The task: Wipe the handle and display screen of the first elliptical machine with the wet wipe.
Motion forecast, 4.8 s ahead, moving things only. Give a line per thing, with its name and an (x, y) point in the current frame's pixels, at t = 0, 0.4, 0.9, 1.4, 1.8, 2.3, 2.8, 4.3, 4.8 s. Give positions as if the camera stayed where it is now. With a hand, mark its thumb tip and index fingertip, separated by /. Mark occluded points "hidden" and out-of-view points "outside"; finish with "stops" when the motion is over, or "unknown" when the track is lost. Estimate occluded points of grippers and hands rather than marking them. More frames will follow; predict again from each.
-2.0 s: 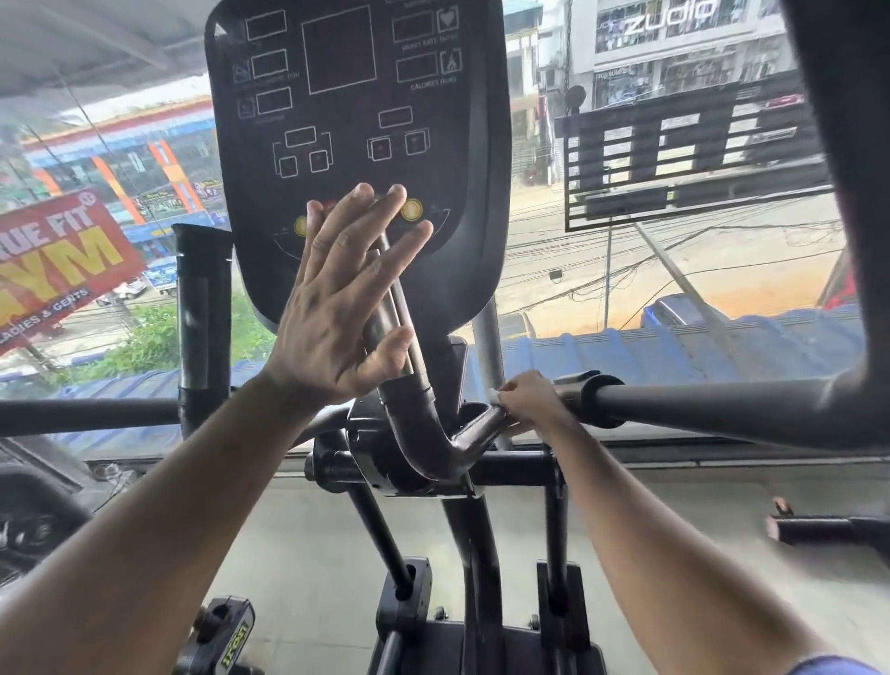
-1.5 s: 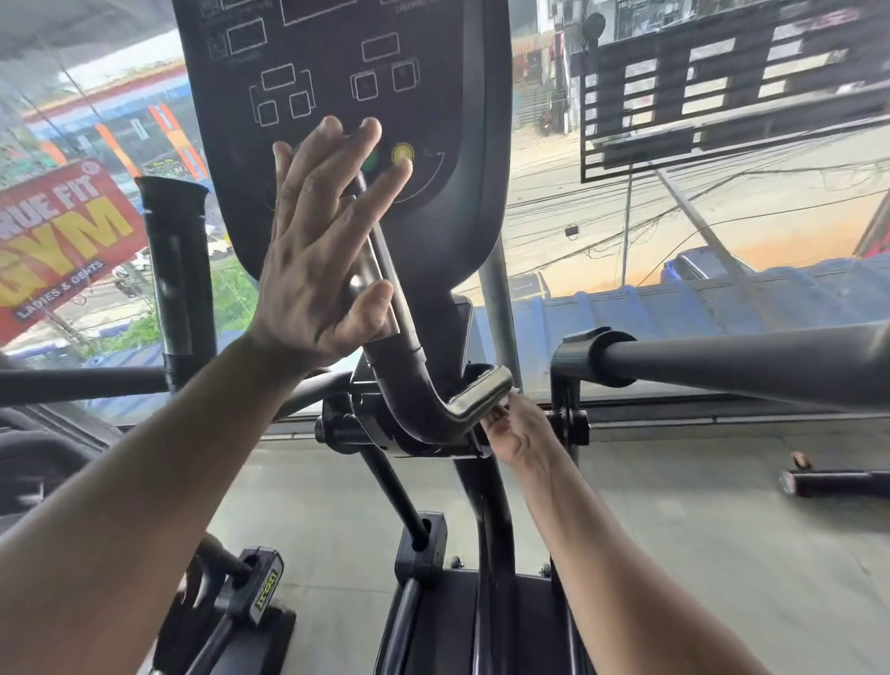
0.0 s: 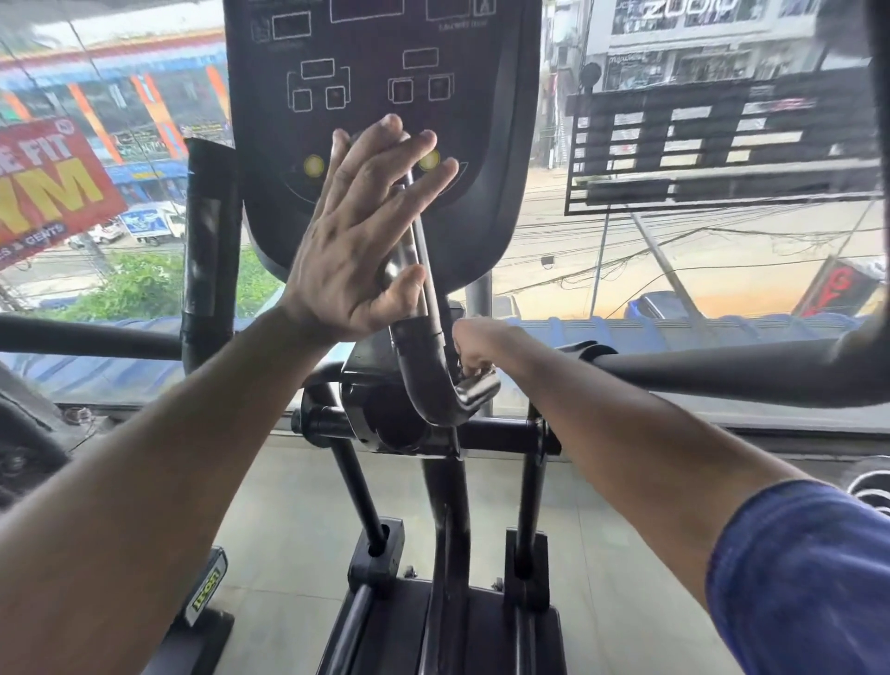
white wet wipe: hidden hidden hidden (487, 366) (486, 365) (495, 383) (466, 392) (455, 356) (443, 463)
left hand: (433, 244)/(432, 158) (431, 244)/(428, 159) (426, 246)/(427, 162) (430, 241)/(429, 162) (427, 242)/(429, 164) (427, 241)/(430, 163) (443, 266)/(439, 168) (345, 289)/(341, 186) unknown
right hand: (474, 374)/(472, 364) (450, 365)/(465, 364) (472, 360)/(472, 365) (477, 365)/(479, 373) (482, 370)/(476, 372) (502, 386)/(499, 385) (479, 383)/(460, 377) (476, 360)/(460, 346) (445, 466)/(440, 477)

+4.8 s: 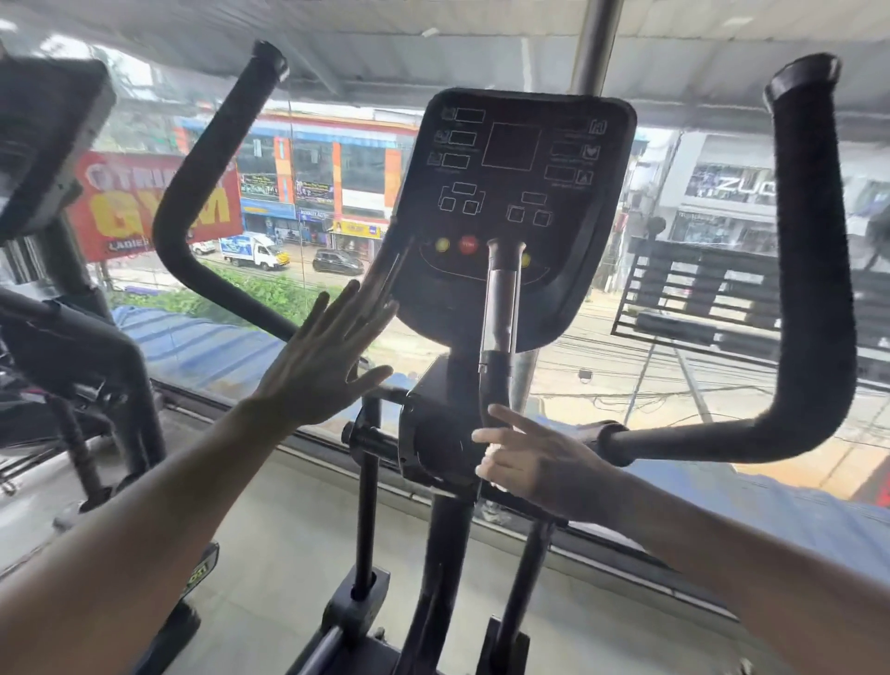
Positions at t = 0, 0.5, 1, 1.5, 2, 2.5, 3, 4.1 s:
white wet wipe: (491, 457) (459, 352) (462, 262) (400, 231) (417, 227) (421, 233) (421, 234) hidden
right hand: (493, 456)/(485, 468) (469, 354)/(455, 339) (464, 263)/(457, 249) (402, 234)/(395, 227) (414, 218)/(407, 223) (412, 224)/(412, 226) (414, 223)/(413, 226) (416, 217)/(408, 220)

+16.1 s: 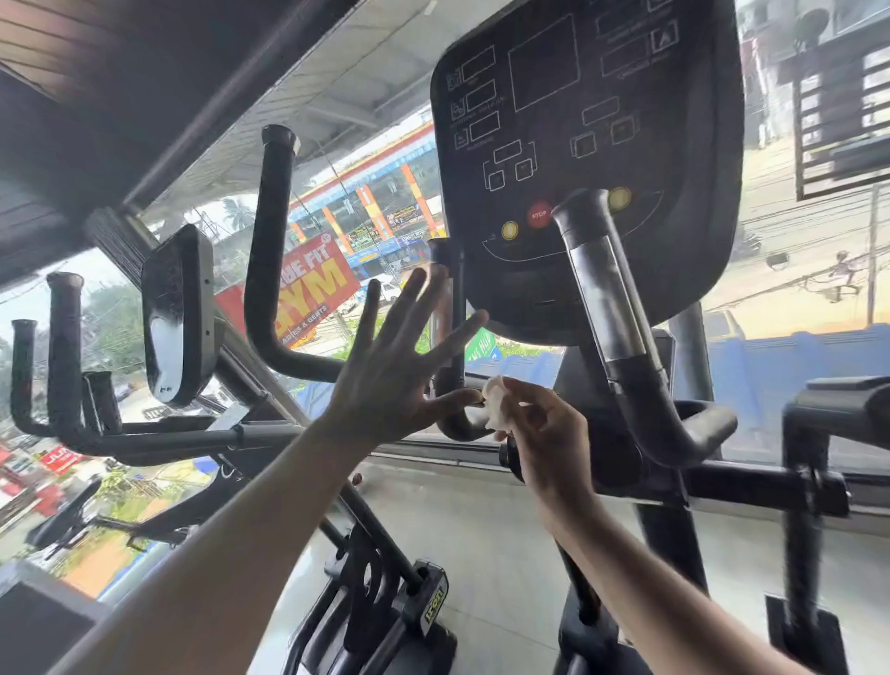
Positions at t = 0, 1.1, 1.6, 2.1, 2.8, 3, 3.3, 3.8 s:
white wet wipe: (495, 404) (480, 425) (506, 399) (507, 400) (508, 401) (496, 428) (512, 426) hidden
left hand: (477, 376)/(470, 293) (465, 356)/(487, 293) (466, 351)/(480, 289) stops
right hand: (501, 392)/(496, 390) (483, 424)/(464, 408) (517, 421)/(506, 395) (531, 411)/(524, 407) (524, 402)/(512, 415) (496, 421)/(484, 413) (513, 408)/(501, 397) (501, 394)/(482, 417)

